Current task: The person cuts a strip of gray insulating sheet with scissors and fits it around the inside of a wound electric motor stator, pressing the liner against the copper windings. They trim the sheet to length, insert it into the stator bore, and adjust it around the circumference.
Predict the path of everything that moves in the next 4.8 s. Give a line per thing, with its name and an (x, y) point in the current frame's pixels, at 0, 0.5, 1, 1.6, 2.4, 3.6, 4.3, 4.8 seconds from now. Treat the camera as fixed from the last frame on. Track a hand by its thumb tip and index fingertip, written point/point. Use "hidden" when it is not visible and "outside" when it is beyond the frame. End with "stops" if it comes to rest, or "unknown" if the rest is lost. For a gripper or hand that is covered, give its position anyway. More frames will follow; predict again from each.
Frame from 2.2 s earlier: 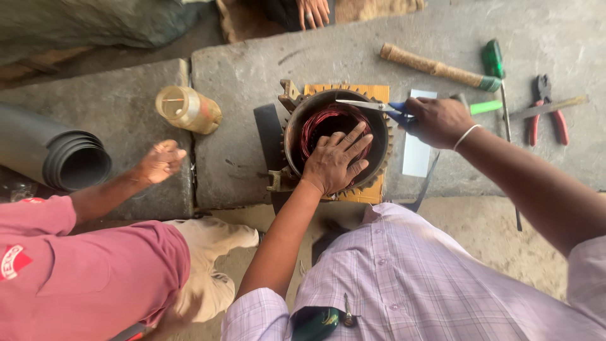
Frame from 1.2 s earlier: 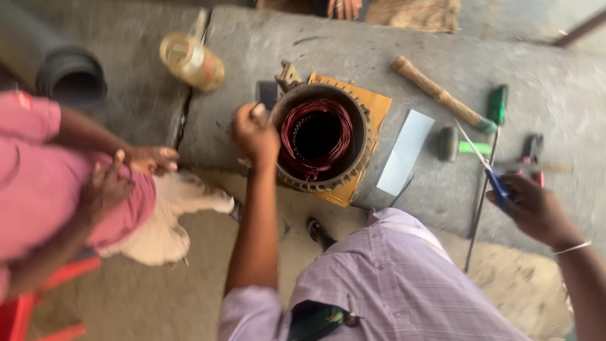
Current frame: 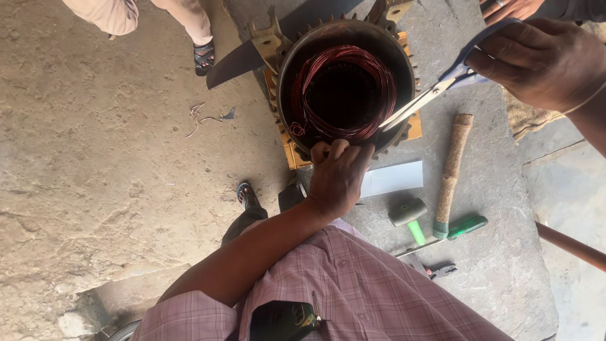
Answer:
blue-handled scissors: (449, 82) (441, 86) (434, 107) (414, 128) (497, 156) (363, 227) stops
white insulating sheet strip: (391, 178) (391, 178) (391, 178) (391, 178) (391, 178) (377, 184) (426, 193) (429, 220)
left hand: (363, 164)/(371, 144) (358, 166)/(371, 145) (361, 164)/(372, 146) (364, 167)/(365, 150) (251, 181)/(254, 177) (192, 93)/(206, 82) (322, 92)/(339, 55) (347, 59)/(358, 42)
right hand: (481, 72)/(471, 57) (477, 69)/(464, 60) (466, 96)/(449, 84) (436, 124)/(436, 116) (497, 173)/(511, 166) (354, 184)/(375, 205) (395, 194)/(410, 189) (418, 221)/(426, 216)

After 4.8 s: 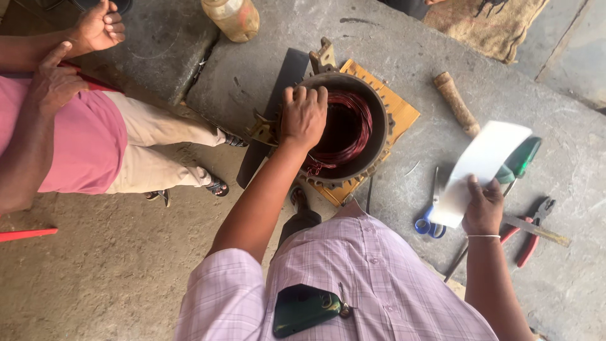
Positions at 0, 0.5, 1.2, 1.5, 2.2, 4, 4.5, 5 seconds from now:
white insulating sheet strip: (480, 170) (494, 116) (407, 84) (362, 101) (350, 110) (340, 92) (337, 89) (367, 119)
left hand: (318, 104)/(318, 89) (315, 116)/(307, 88) (300, 132)/(292, 95) (298, 133)/(295, 100) (292, 134)/(299, 119) (318, 97)/(318, 91) (309, 98)/(309, 94) (315, 100)/(309, 97)
right hand: (470, 178)/(475, 168) (486, 112)/(495, 115) (409, 80)/(411, 71) (375, 89)/(369, 89) (365, 101)/(358, 102) (367, 109)/(361, 109) (356, 95)/(357, 91) (359, 98)/(356, 96)

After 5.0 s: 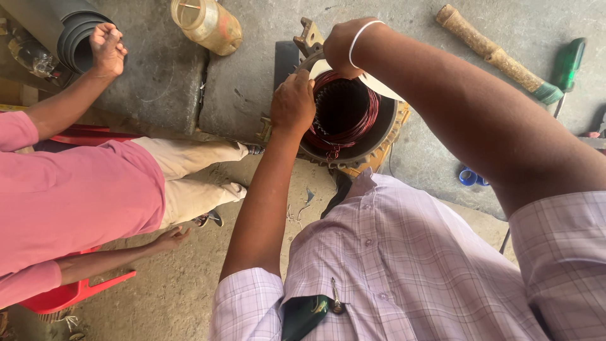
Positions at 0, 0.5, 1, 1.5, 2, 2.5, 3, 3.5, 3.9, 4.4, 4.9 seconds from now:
white insulating sheet strip: (371, 81) (371, 90) (335, 69) (368, 103) (376, 105) (379, 111) (328, 74) (315, 72) (329, 55) (383, 16) (348, 60)
left hand: (312, 81)/(306, 81) (319, 78)/(317, 76) (314, 80)/(312, 83) (303, 90)/(302, 92) (302, 90)/(302, 93) (307, 89)/(302, 95) (310, 95)/(301, 94) (302, 93)/(295, 89) (303, 68)/(302, 66) (304, 47)/(322, 60) (270, 106)/(268, 93)
right hand: (355, 63)/(353, 62) (368, 69)/(375, 69) (357, 66)/(357, 65) (338, 68)/(337, 67) (351, 72)/(346, 70) (350, 73)/(346, 74) (348, 76)/(346, 73) (343, 69)/(329, 65) (359, 56)/(346, 22) (325, 63)/(312, 43) (349, 48)/(350, 52)

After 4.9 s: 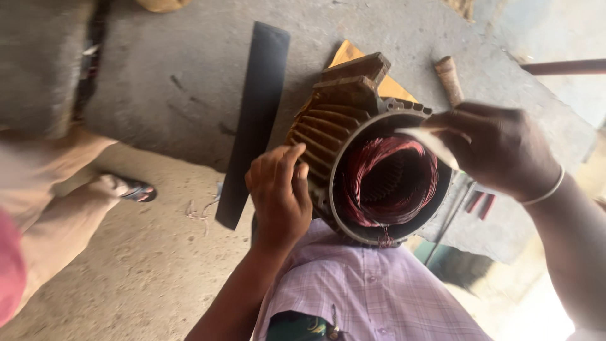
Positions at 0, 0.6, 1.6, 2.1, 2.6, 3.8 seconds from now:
white insulating sheet strip: (431, 142) (410, 152) (394, 145) (406, 128) (389, 118) (419, 155)
left hand: (305, 166)/(300, 144) (309, 178)/(310, 159) (307, 176)/(308, 155) (291, 159)/(296, 147) (265, 140)/(268, 127) (301, 178)/(306, 162)
right hand: (439, 131)/(432, 131) (435, 146)/(422, 146) (414, 144)/(402, 141) (419, 132)/(422, 130) (398, 118)/(397, 108) (455, 143)/(430, 147)

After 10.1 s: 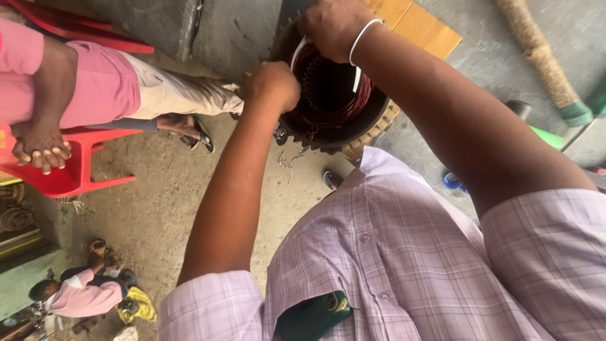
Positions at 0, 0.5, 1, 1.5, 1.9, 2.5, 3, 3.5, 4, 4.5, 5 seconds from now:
white insulating sheet strip: (303, 47) (315, 38) (382, 42) (367, 110) (376, 106) (371, 33) (313, 53) (320, 36) (364, 28) (416, 43) (435, 51)
left hand: (285, 88)/(282, 84) (294, 45)/(301, 46) (356, 24)/(366, 32) (405, 40)/(406, 45) (405, 35)/(412, 36) (335, 48)/(336, 35) (298, 52)/(300, 55) (305, 49)/(301, 47) (335, 39)/(336, 28) (387, 19)/(382, 28) (252, 0)/outside
right hand: (320, 35)/(314, 36) (323, 29)/(321, 32) (373, 57)/(378, 46) (396, 67)/(397, 61) (410, 72)/(413, 72) (339, 45)/(336, 21) (307, 36)/(308, 40) (341, 29)/(340, 30) (363, 31)/(349, 17) (384, 52)/(394, 43) (495, 157)/(497, 159)

